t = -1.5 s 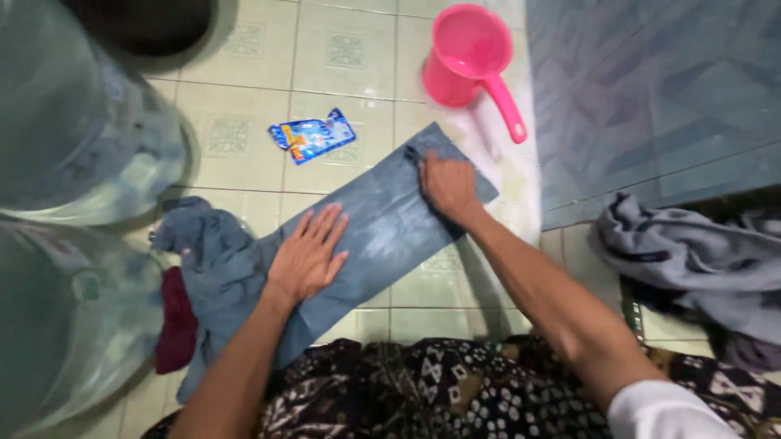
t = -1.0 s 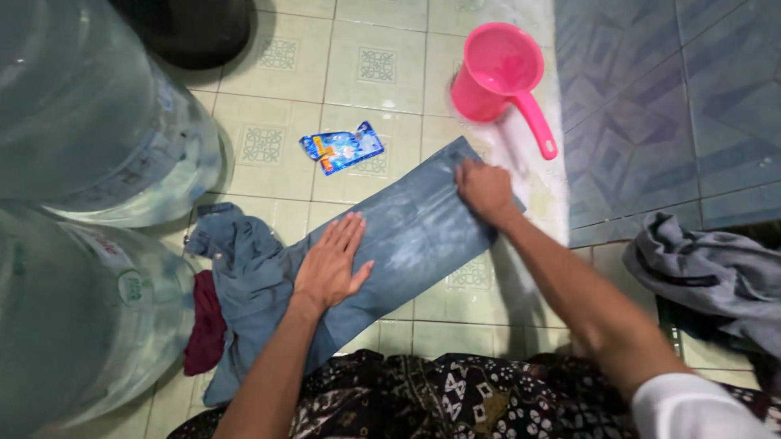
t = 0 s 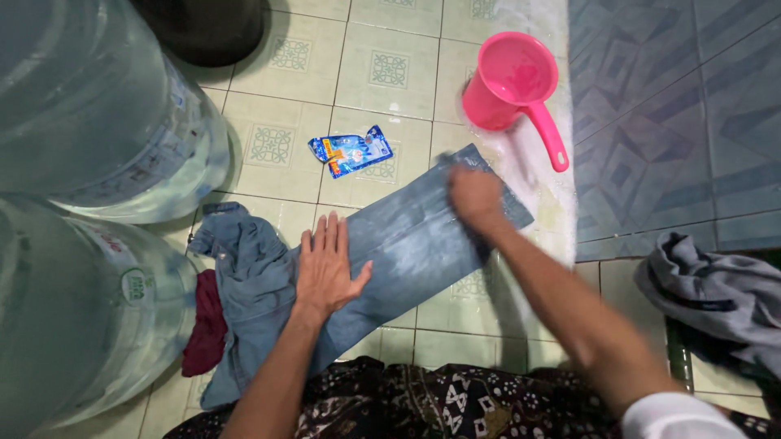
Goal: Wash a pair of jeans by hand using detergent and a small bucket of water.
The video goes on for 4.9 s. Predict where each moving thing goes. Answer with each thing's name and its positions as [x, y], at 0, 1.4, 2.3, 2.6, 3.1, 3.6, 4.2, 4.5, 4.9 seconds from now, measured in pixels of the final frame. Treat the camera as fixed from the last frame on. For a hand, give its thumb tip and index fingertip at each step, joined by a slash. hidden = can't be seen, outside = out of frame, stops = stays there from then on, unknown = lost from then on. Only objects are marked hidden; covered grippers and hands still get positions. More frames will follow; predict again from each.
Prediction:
blue jeans: [364, 262] [350, 276] stops
left hand: [371, 263]/[339, 220] [289, 265]/[276, 238] [291, 264]/[275, 243] [293, 262]/[277, 244] [295, 262]/[279, 244] [291, 262]/[275, 243] [275, 250]/[272, 238] [276, 253]/[270, 242] [280, 255]/[270, 243]
right hand: [454, 178]/[459, 183] [382, 222]/[388, 220] [407, 255]/[411, 253] [396, 256]/[402, 255] [445, 207]/[451, 207] [452, 202]/[458, 204] [437, 183]/[444, 184] [322, 244]/[334, 242] [435, 180]/[443, 183]

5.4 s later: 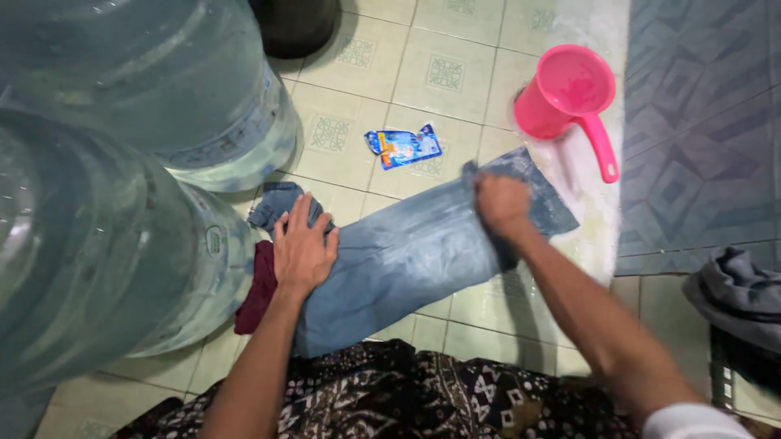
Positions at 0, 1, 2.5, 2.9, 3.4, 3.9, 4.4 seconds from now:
left hand: [338, 230]/[330, 217] [344, 233]/[330, 218] [345, 227]/[330, 213] [330, 196]/[308, 185] [300, 233]/[305, 222] [421, 233]/[405, 207] [377, 261]/[354, 253]
right hand: [476, 179]/[484, 184] [373, 252]/[364, 239] [493, 217]/[483, 199] [341, 235]/[342, 222] [428, 245]/[432, 213] [516, 196]/[563, 174] [580, 203]/[587, 201]

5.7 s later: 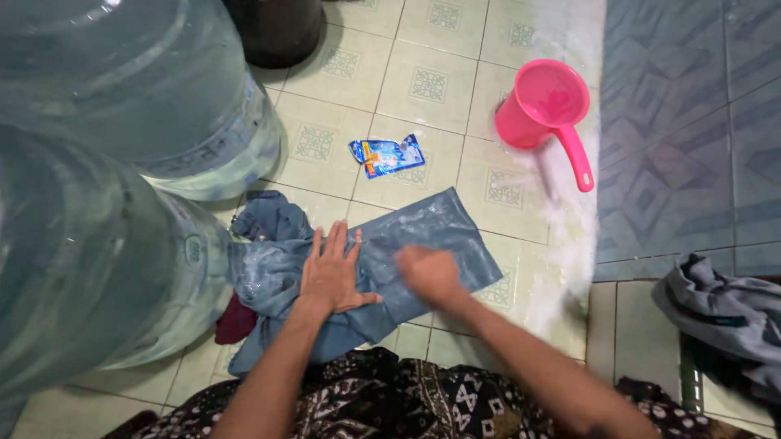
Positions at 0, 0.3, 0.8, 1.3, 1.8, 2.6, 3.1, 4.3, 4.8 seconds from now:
right hand: [395, 255]/[407, 259] [499, 202]/[512, 209] [509, 198]/[518, 203] [454, 203]/[460, 207] [363, 238]/[372, 228] [458, 199]/[458, 196] [369, 230]/[373, 227] [384, 249]/[392, 246] [488, 201]/[495, 203]

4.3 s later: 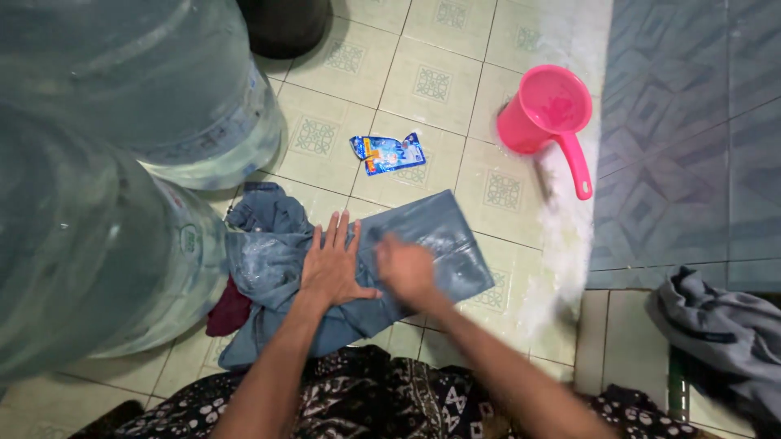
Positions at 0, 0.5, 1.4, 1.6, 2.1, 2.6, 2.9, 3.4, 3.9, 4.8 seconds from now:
left hand: [376, 298]/[353, 222] [377, 301]/[353, 223] [379, 300]/[356, 221] [379, 300]/[356, 223] [382, 277]/[357, 223] [384, 281]/[357, 223] stops
right hand: [379, 248]/[388, 246] [486, 203]/[493, 206] [496, 209]/[505, 208] [498, 216]/[501, 212] [498, 220]/[498, 212] [470, 230]/[470, 220] [391, 266]/[402, 267] [516, 205]/[520, 219] [434, 237]/[435, 231] [450, 194]/[457, 199]

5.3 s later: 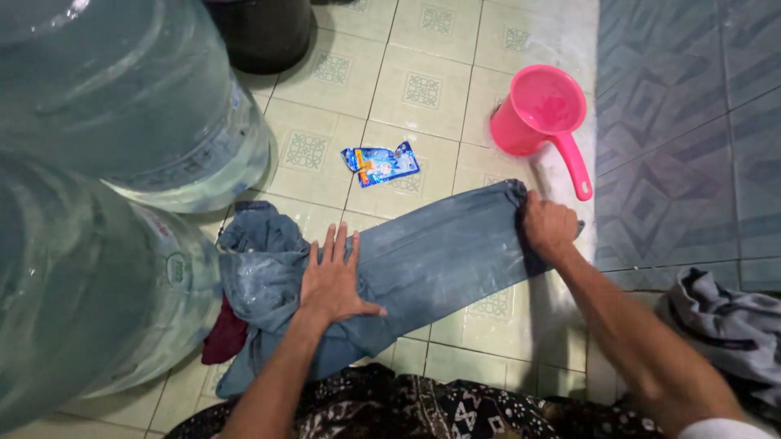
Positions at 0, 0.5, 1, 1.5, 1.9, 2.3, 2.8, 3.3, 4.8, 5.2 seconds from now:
right hand: [516, 212]/[519, 210] [497, 242]/[497, 234] [434, 275]/[431, 264] [389, 281]/[389, 272] [477, 214]/[484, 214] [487, 196]/[490, 198] [451, 246]/[447, 238] [395, 301]/[395, 297] [523, 199]/[531, 211] [405, 234]/[414, 237]

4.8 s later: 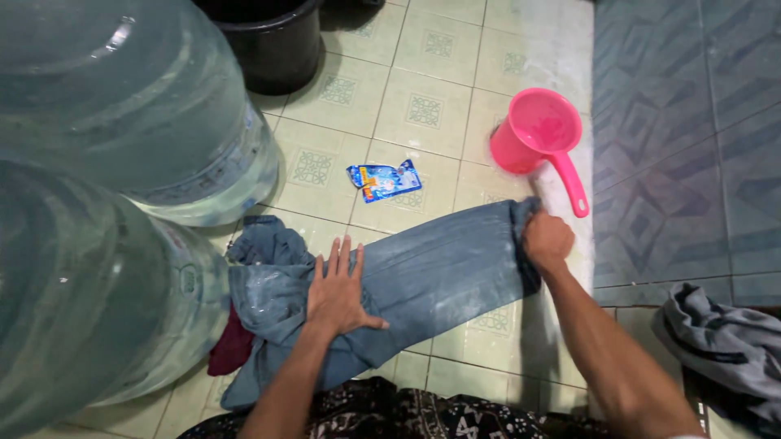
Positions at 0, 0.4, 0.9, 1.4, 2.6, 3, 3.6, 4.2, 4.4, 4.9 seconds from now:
blue jeans: [372, 290] [363, 291] [361, 294] [361, 291] [390, 292] [385, 290] [391, 286] [386, 286] [382, 290] [388, 275]
pink plastic water dipper: [537, 133] [537, 133] [537, 133] [537, 133] [537, 133] [540, 144] [551, 144] [551, 144] [551, 144] [554, 130]
left hand: [385, 331]/[355, 245] [387, 331]/[356, 244] [388, 329]/[359, 244] [387, 329]/[359, 245] [370, 328]/[367, 249] [299, 301]/[276, 266] [387, 205]/[395, 213] [347, 299]/[328, 278] [357, 302]/[342, 278] [386, 269]/[366, 258]
right hand: [522, 212]/[530, 224] [407, 247]/[415, 250] [388, 275]/[394, 273] [432, 255]/[442, 256] [557, 226]/[574, 233] [346, 313]/[354, 277] [485, 245]/[487, 251] [498, 247]/[538, 227] [502, 248]/[526, 232] [520, 215]/[534, 201]

